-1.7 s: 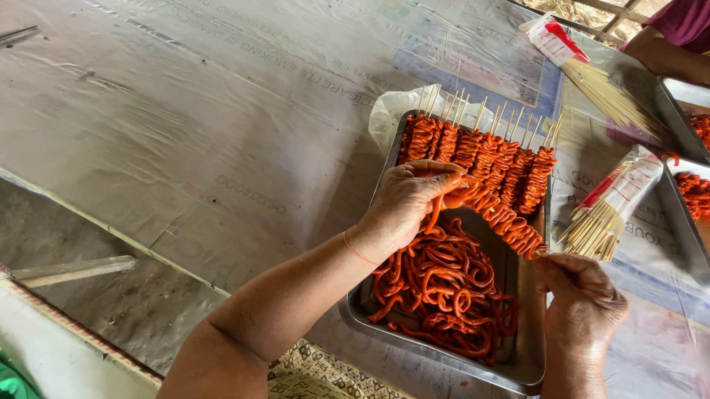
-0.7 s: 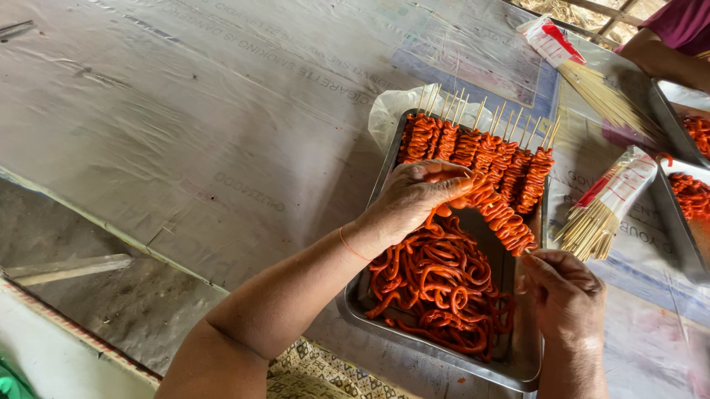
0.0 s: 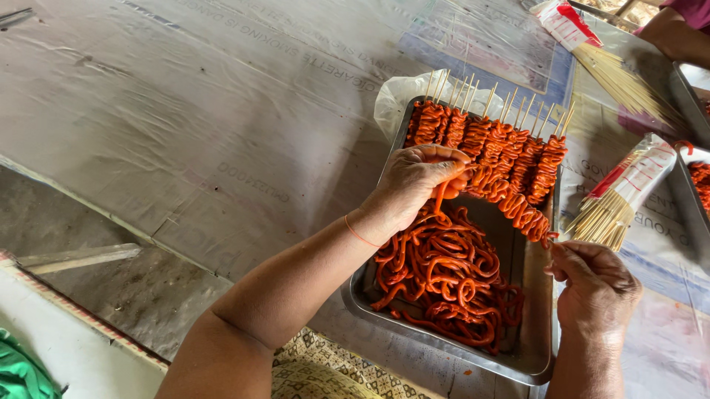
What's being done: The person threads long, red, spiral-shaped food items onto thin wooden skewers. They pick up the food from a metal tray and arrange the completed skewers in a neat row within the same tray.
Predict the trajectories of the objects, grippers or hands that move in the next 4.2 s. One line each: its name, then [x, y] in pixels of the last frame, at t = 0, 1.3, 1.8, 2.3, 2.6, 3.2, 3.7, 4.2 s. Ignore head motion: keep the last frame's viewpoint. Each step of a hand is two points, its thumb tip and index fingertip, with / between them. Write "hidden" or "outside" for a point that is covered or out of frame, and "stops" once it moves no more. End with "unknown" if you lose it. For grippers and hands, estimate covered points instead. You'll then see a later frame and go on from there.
wooden skewer threaded with red food: [514, 205] [507, 205] [517, 204] [512, 206] [519, 203] [485, 204] [491, 202] [485, 198]
left hand: [459, 162]/[465, 160] [468, 164]/[474, 159] [473, 175]/[484, 172] [469, 179]/[474, 195] [496, 227]/[490, 207] [492, 199]/[500, 195] [489, 195]/[499, 181] [498, 220]/[494, 219]
right hand: [561, 250]/[562, 249] [544, 249]/[540, 244] [554, 248]/[549, 243] [549, 250]/[544, 246] [553, 253]/[548, 250] [516, 264]/[510, 255] stops

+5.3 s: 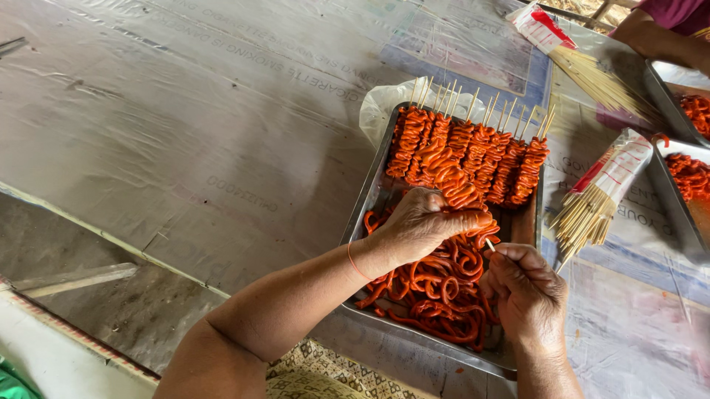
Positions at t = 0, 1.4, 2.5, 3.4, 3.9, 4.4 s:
wooden skewer threaded with red food: [464, 199] [476, 259] [416, 122] [496, 167] stops
left hand: [484, 226]/[487, 225] [472, 190]/[471, 224] [429, 113]/[425, 117] [506, 148]/[507, 140] [494, 158]/[502, 154] [504, 180]/[503, 174]
right hand: [501, 257]/[494, 252] [541, 266]/[544, 263] [570, 239]/[588, 226] [593, 237]/[612, 224] [570, 249]/[576, 251] [560, 253]/[564, 251]

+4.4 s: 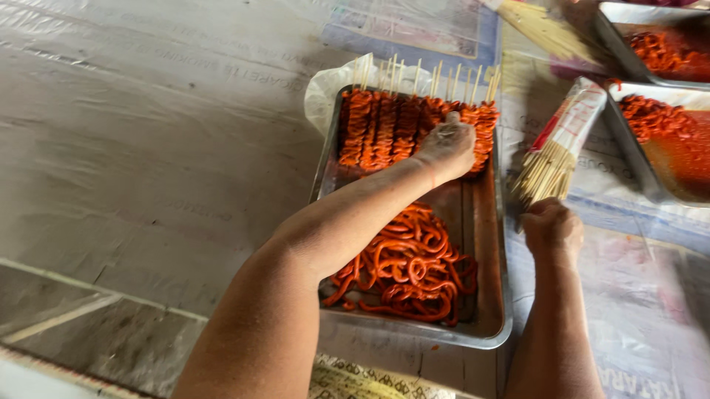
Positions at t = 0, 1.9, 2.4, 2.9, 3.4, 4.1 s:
bare wooden skewer: hidden [582, 252] [603, 158] [569, 137] [570, 136] [435, 176]
long red food strand: hidden [406, 193] [386, 191] [429, 215] [437, 230] [348, 174]
left hand: [463, 147]/[461, 142] [418, 156]/[409, 163] [383, 183]/[387, 189] [408, 210]/[420, 219] [435, 226]/[439, 226] [361, 157]/[366, 148]
right hand: [527, 213]/[531, 210] [568, 312]/[566, 299] [568, 217]/[568, 208] [547, 194]/[549, 190] [549, 194]/[553, 193] [465, 218]/[459, 214]

